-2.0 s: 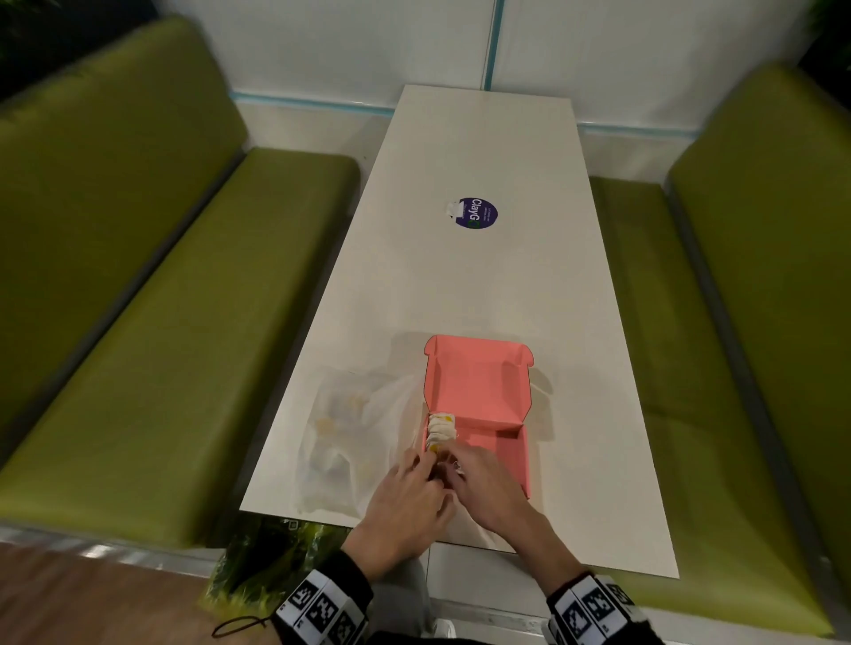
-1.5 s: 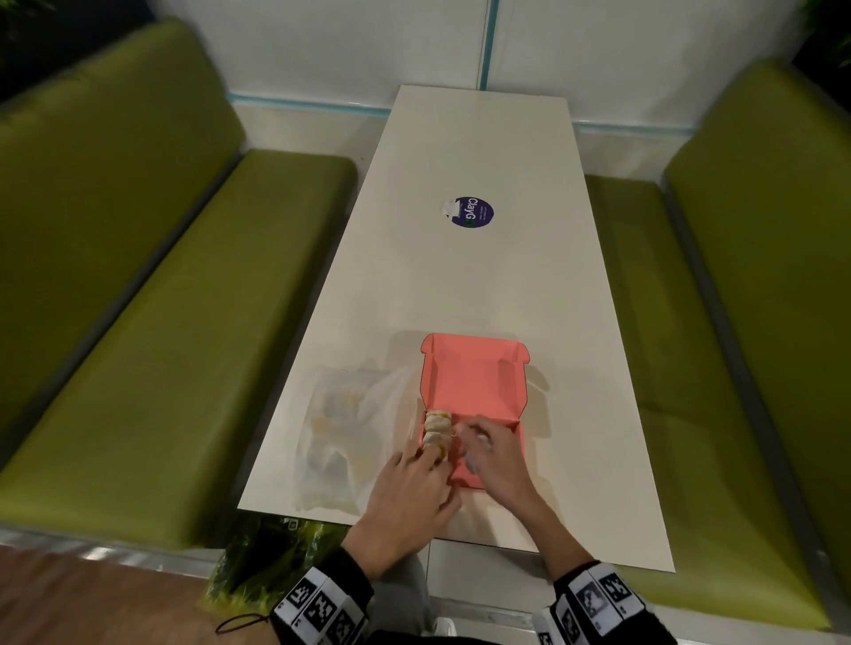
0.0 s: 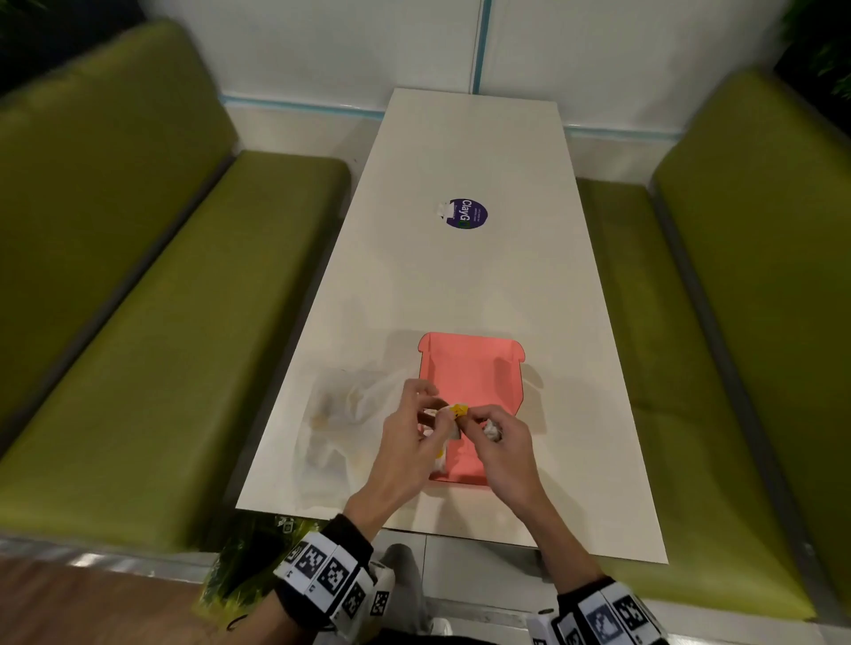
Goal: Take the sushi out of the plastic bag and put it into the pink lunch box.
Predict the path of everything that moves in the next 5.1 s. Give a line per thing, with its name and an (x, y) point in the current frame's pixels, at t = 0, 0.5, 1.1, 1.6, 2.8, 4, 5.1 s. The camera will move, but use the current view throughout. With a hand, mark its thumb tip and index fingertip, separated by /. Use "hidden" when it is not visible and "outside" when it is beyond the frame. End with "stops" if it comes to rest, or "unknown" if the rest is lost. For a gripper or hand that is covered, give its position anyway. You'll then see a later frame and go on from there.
tea bag with yellow tag: (456, 416) (450, 416) (447, 401) (441, 395) (457, 434) (436, 448) hidden
left hand: (449, 409)/(442, 398) (436, 414)/(449, 417) (439, 405)/(447, 398) (435, 397)/(437, 389) (441, 420)/(443, 407) (434, 461)/(426, 432) (486, 436)/(485, 418)
right hand: (463, 418)/(459, 420) (464, 434)/(462, 447) (456, 437)/(442, 430) (465, 440)/(454, 421) (458, 441)/(456, 445) (437, 457)/(441, 474) (486, 405)/(463, 421)

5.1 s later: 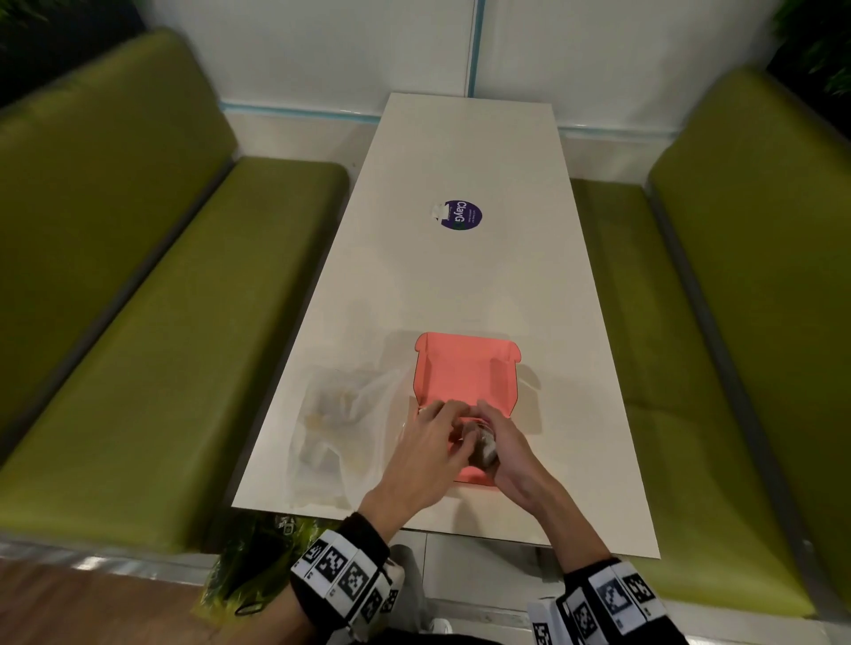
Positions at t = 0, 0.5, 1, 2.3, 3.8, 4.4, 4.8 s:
white tea bag: (476, 436) (469, 435) (447, 433) (461, 410) (447, 404) (453, 426) (453, 428)
white tea bag: hidden (493, 452) hidden (497, 424) (481, 442) (508, 384) (502, 422)
left hand: (477, 432)/(476, 414) (454, 425)/(458, 426) (434, 420)/(444, 419) (454, 405)/(453, 405) (429, 420)/(446, 412) (439, 430)/(454, 417) (448, 429)/(455, 414)
right hand: (477, 401)/(454, 418) (483, 423)/(473, 427) (453, 431)/(443, 432) (463, 424)/(465, 427) (450, 442)/(451, 452) (476, 383)/(475, 387) (459, 419)/(464, 420)

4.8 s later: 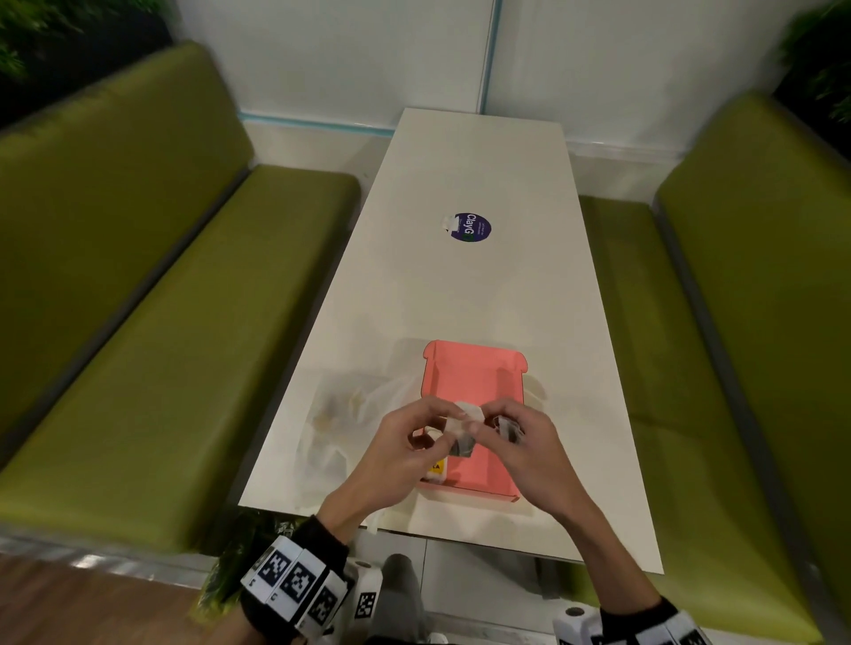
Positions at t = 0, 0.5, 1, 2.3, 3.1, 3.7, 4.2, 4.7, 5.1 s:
white tea bag: (463, 431) (450, 445) (435, 465) hidden (434, 469) stops
white tea bag: (509, 428) (485, 444) (460, 458) (480, 441) (461, 431) (463, 435) (446, 427) (437, 402) (433, 414)
left hand: (457, 433)/(463, 418) (415, 440)/(419, 426) (430, 472)/(437, 466) (486, 451)/(485, 434) (444, 421)/(446, 420) (457, 417)/(461, 417) (436, 407)/(439, 411) (417, 395)/(425, 386) (420, 401)/(421, 396)
right hand: (467, 424)/(472, 425) (459, 443)/(458, 448) (435, 462)/(429, 461) (488, 442)/(470, 411) (477, 436)/(480, 420) (469, 424)/(470, 406) (487, 426)/(478, 431) (470, 481)/(471, 494) (492, 443)/(493, 456)

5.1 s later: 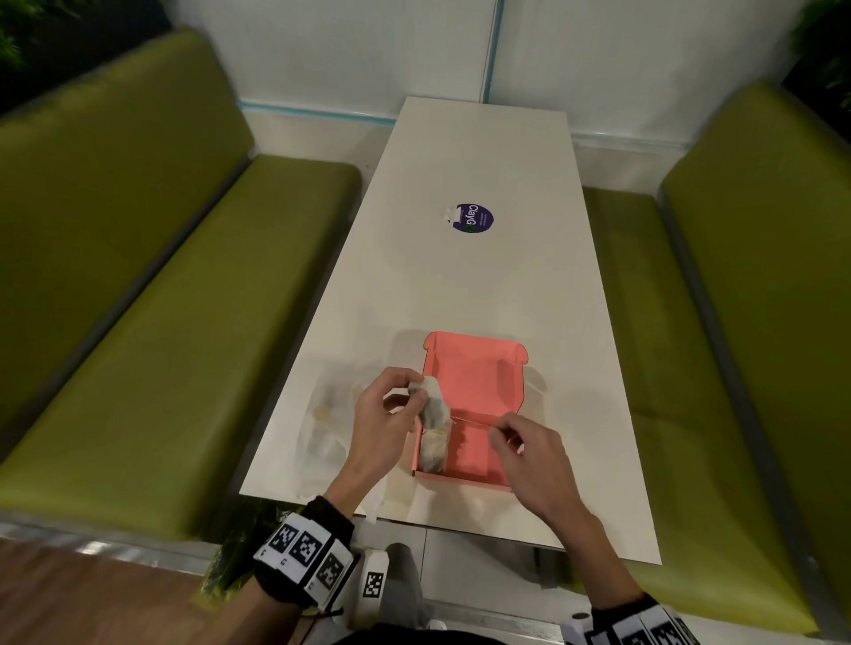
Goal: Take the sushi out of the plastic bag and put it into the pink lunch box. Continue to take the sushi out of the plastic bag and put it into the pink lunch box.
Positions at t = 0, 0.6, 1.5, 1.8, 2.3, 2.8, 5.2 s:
white tea bag: (432, 404) (440, 405) (466, 421) (463, 424) (463, 430) (436, 452) hidden
left hand: (419, 392)/(420, 386) (441, 412)/(449, 390) (457, 423)/(471, 407) (458, 425)/(455, 408) (426, 429)/(431, 407) (428, 464)/(440, 459) (316, 420)/(308, 409)
right hand: (492, 434)/(492, 446) (472, 452)/(476, 465) (499, 400)/(491, 371) (471, 412)/(462, 412) (474, 421)/(469, 429) (434, 440)/(427, 441) (377, 434)/(392, 431)

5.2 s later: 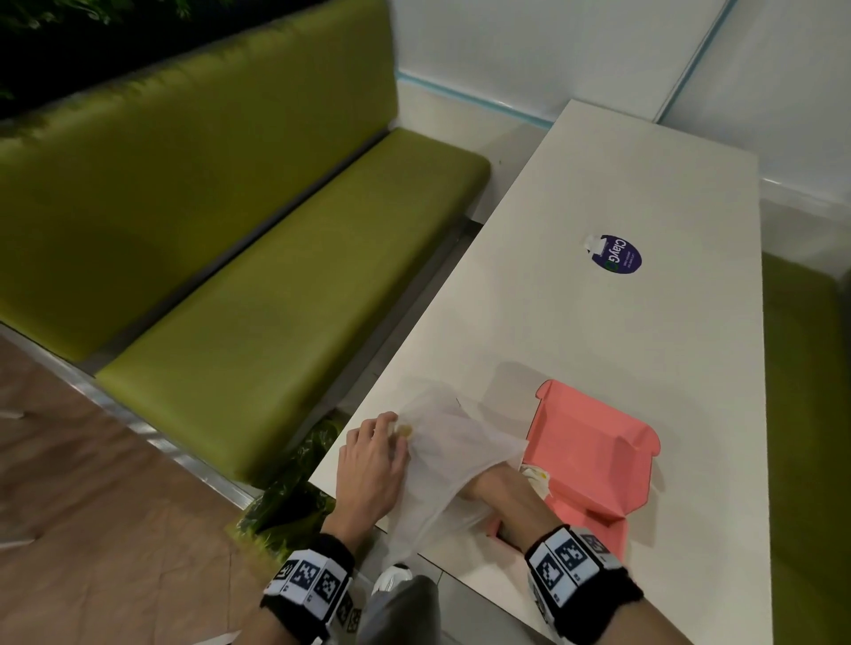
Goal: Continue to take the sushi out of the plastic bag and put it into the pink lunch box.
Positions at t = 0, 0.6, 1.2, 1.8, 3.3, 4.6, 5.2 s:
translucent plastic bag: (439, 459) (438, 458) (445, 452) (411, 444) stops
tea bag with yellow tag: hidden hidden hidden (517, 490) (587, 507) (579, 531) (567, 499)
tea bag with yellow tag: hidden hidden hidden (541, 460) (609, 532) (598, 533) (581, 512)
left hand: (404, 435)/(397, 418) (402, 436)/(394, 418) (424, 445)/(430, 426) (493, 471)/(494, 440) (560, 483)/(562, 476) (546, 528)/(543, 484) (528, 528)/(530, 480)
right hand: (467, 479)/(479, 478) (451, 474)/(458, 473) (440, 476)/(431, 469) (510, 451)/(499, 459) (577, 506)/(580, 496) (570, 520)/(572, 535) (563, 497)/(559, 501)

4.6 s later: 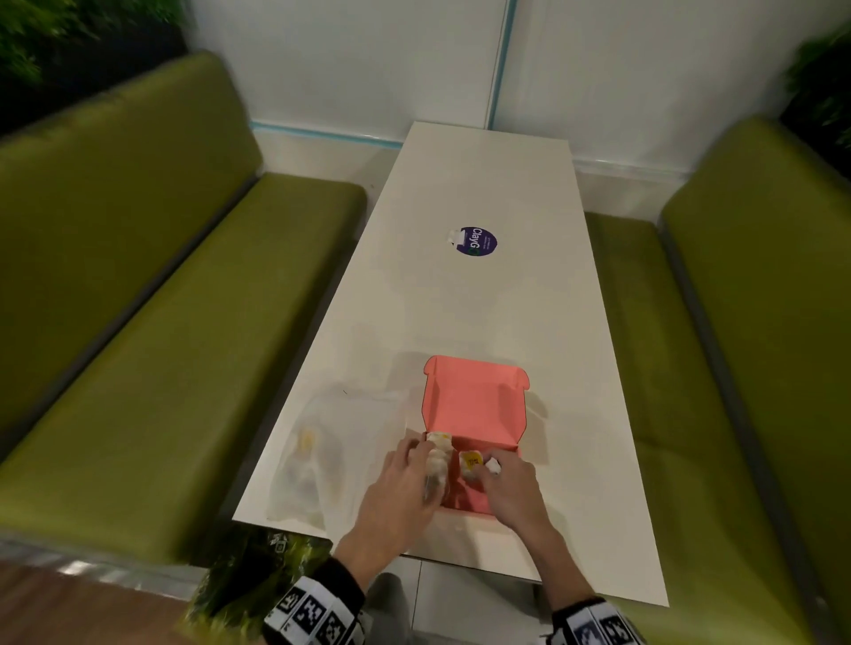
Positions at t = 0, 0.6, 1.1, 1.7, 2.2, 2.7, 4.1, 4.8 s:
tea bag with yellow tag: (469, 464) (460, 444) (463, 443) hidden hidden hidden hidden hidden
tea bag with yellow tag: (493, 464) (480, 454) (492, 458) (473, 451) (463, 442) (457, 436) (467, 450) (462, 454)
tea bag with yellow tag: hidden hidden (491, 486) (496, 484) (486, 482) (506, 466) (500, 461) hidden
left hand: (447, 474)/(439, 440) (437, 482)/(431, 442) (475, 448)/(474, 421) (475, 450)/(479, 445) (437, 429)/(457, 422) (446, 425)/(452, 424) (452, 434)/(455, 419) (435, 498)/(429, 440)
right hand: (471, 462)/(473, 473) (464, 447)/(463, 452) (503, 427)/(468, 447) (495, 448)/(475, 460) (466, 451)/(471, 453) (473, 453)/(478, 444) (470, 462)/(469, 466) (464, 465)/(465, 476)

